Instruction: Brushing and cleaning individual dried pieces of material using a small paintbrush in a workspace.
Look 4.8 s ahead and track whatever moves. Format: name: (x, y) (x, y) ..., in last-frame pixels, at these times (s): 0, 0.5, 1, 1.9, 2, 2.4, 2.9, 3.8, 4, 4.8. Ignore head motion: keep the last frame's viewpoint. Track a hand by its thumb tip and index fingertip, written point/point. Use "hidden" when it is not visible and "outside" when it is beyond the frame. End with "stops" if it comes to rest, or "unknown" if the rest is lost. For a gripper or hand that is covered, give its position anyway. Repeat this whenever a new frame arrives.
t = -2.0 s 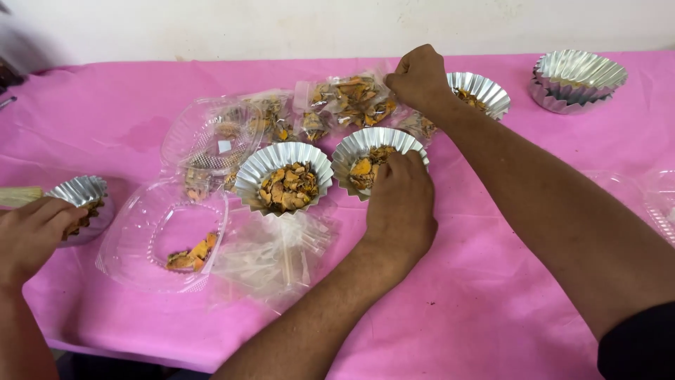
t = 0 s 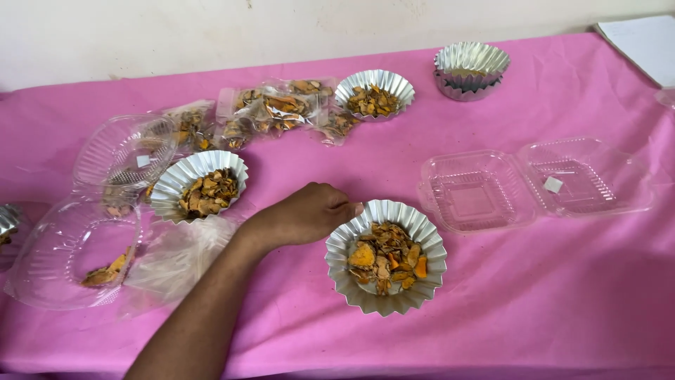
yellow-handled paintbrush: hidden hidden (515, 185) (445, 196) (445, 199) (421, 230) (439, 232) (498, 222) (479, 204) (468, 247)
large round orange dried slice: (362, 255) (355, 261) (355, 261) (357, 267) (357, 255) (376, 229) (388, 225) (362, 218) (366, 216) (369, 213)
left hand: (355, 207)/(335, 228) (180, 237)/(173, 240) (296, 293)/(280, 301) (344, 256)/(350, 261) (344, 244)/(354, 250) (367, 224)/(360, 229) (366, 217)/(390, 218) (346, 224)/(370, 214) (349, 223)/(375, 209) (354, 224)/(378, 208)

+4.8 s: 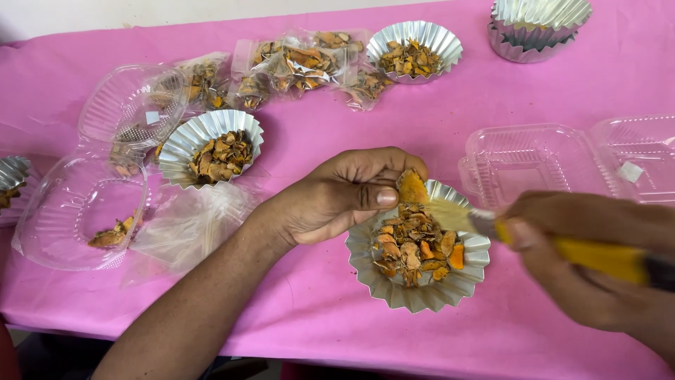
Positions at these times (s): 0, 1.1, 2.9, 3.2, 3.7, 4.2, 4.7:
yellow-handled paintbrush: (548, 245) (517, 256) (540, 266) (552, 256) (531, 257) (518, 266) (523, 258)
large round orange dried slice: (412, 189) (408, 184) (410, 185) (409, 189) (405, 184) (409, 176) (404, 177)
left hand: (395, 202)/(426, 183) (396, 198)/(423, 181) (397, 184)/(426, 178) (395, 185)/(426, 179) (396, 182)/(422, 178) (394, 175)/(425, 172) (390, 172)/(423, 165)
right hand: (515, 222)/(510, 243) (483, 237)/(476, 222) (505, 252)/(491, 239) (532, 259)/(503, 229) (501, 237)/(485, 229) (498, 248)/(481, 240) (505, 247)/(482, 234)

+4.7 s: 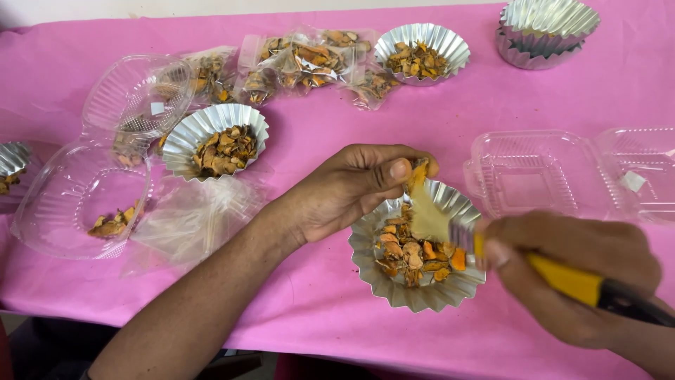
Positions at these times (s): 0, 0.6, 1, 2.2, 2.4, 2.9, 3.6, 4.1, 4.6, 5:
yellow-handled paintbrush: (533, 262) (477, 159) (511, 176) (506, 240) (543, 230) (543, 263) (563, 247) (506, 269) (503, 264) (507, 252)
large round orange dried slice: (418, 176) (420, 187) (447, 184) (416, 160) (415, 163) (417, 166) (421, 174) (414, 167) (413, 164) (412, 177)
left hand: (403, 171)/(435, 166) (425, 165)/(433, 181) (408, 164)/(438, 177) (399, 162)/(426, 147) (399, 161)/(429, 146) (401, 168)/(431, 157) (402, 172)/(433, 163) (397, 166)/(423, 151) (395, 163)/(427, 161) (400, 175)/(426, 165)
right hand: (515, 251)/(492, 237) (412, 210)/(431, 159) (441, 217)/(455, 157) (507, 236)/(484, 214) (527, 228)/(497, 211) (519, 235)/(492, 232) (531, 222)/(505, 213) (488, 253)/(471, 235) (504, 272)/(468, 245) (500, 238)/(482, 230)

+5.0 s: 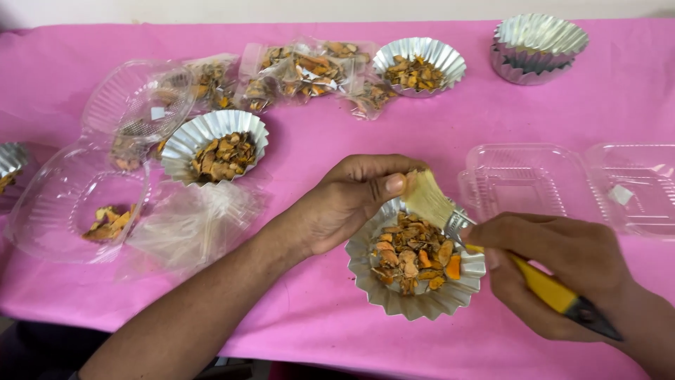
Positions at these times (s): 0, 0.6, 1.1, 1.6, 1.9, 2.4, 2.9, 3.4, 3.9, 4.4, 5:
yellow-handled paintbrush: (506, 259) (498, 272) (576, 181) (479, 90) (459, 138) (546, 135) (485, 195) (603, 161) (531, 190) (495, 191) (543, 190)
large round orange dried slice: (415, 184) (417, 182) (428, 179) (422, 184) (417, 191) (453, 240) (455, 233) (535, 204) (538, 201) (544, 195) (544, 195)
small round tan and orange dried slice: hidden hidden hidden hidden hidden hidden hidden hidden (418, 236) (432, 204) (432, 187)
left hand: (403, 181)/(429, 172) (407, 180)/(430, 174) (422, 193)/(434, 178) (426, 195)/(429, 183) (412, 180)/(427, 182) (428, 194)/(435, 189) (418, 204)/(425, 201) (420, 255)/(425, 267) (400, 231)/(389, 241) (416, 207)/(408, 217) (421, 185)/(412, 206)
right hand: (500, 245)/(482, 237) (500, 253)/(466, 239) (551, 206)/(509, 179) (479, 161)/(414, 131) (412, 219)/(399, 162) (485, 182)/(481, 173) (480, 251)/(466, 252) (549, 185)/(558, 190) (484, 232)/(477, 219) (448, 212)/(441, 200) (562, 170)/(522, 146)

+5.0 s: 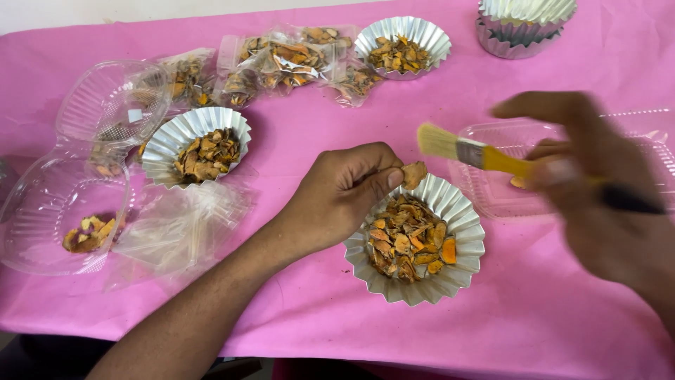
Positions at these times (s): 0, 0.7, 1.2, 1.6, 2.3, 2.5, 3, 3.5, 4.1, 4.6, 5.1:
yellow-handled paintbrush: (527, 169) (550, 218) (526, 227) (531, 207) (547, 209) (550, 209) (537, 229) (551, 216) (542, 160) (550, 174) (557, 214)
small round tan and orange dried slice: (413, 174) (403, 149) (405, 156) (407, 160) (405, 165) (409, 165) (413, 167) (413, 166) (437, 191) (416, 186) (414, 177)
left hand: (402, 173)/(395, 195) (391, 151)/(404, 162) (394, 154)/(393, 178) (393, 156)/(404, 169) (393, 160)/(400, 178) (397, 162)/(398, 183) (400, 166)/(404, 184) (400, 164)/(398, 187) (412, 178)/(417, 196) (404, 187)/(405, 193) (401, 179)/(409, 187)
right hand: (545, 147)/(505, 124) (556, 187)/(504, 182) (531, 214)/(484, 193) (552, 215)/(492, 183) (560, 207)/(506, 185) (566, 202)/(517, 175) (548, 199)/(493, 187) (554, 179)/(501, 190) (461, 192)/(452, 182) (494, 160)/(511, 181) (612, 216)/(528, 190)

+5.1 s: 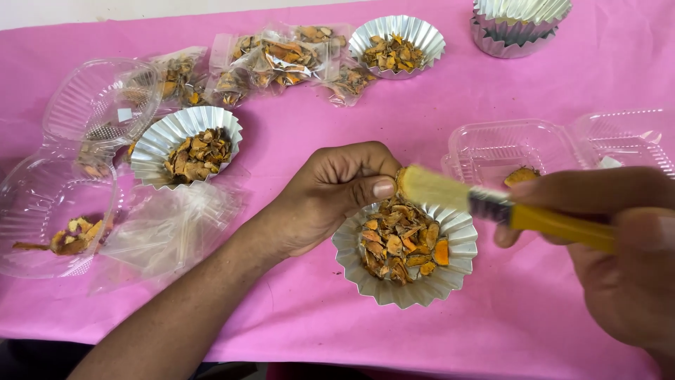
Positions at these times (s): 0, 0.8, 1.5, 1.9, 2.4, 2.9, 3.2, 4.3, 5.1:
yellow-handled paintbrush: (548, 222) (529, 219) (549, 213) (507, 240) (537, 161) (597, 111) (539, 136) (489, 168) (514, 233)
small round tan and orange dried slice: (404, 182) (393, 170) (395, 177) (396, 168) (409, 189) (511, 154) hidden hidden (508, 180)
bright orange oblong dried piece: (441, 252) (441, 252) (441, 252) (441, 252) (441, 252) (441, 252) (441, 252) (428, 229) (390, 155)
left hand: (391, 184)/(399, 192) (382, 169)/(380, 179) (385, 174)/(388, 176) (384, 172)/(387, 173) (396, 190)/(399, 199) (414, 215)/(410, 202) (409, 231)/(400, 237) (421, 220)/(418, 235) (388, 163)/(388, 181)
right hand: (603, 225)/(520, 196) (540, 187)/(489, 209) (553, 211)/(498, 195) (547, 233)/(479, 192) (496, 179)/(472, 166) (500, 148)/(523, 156) (475, 212)/(472, 186) (441, 218)/(435, 210) (504, 214)/(456, 212)

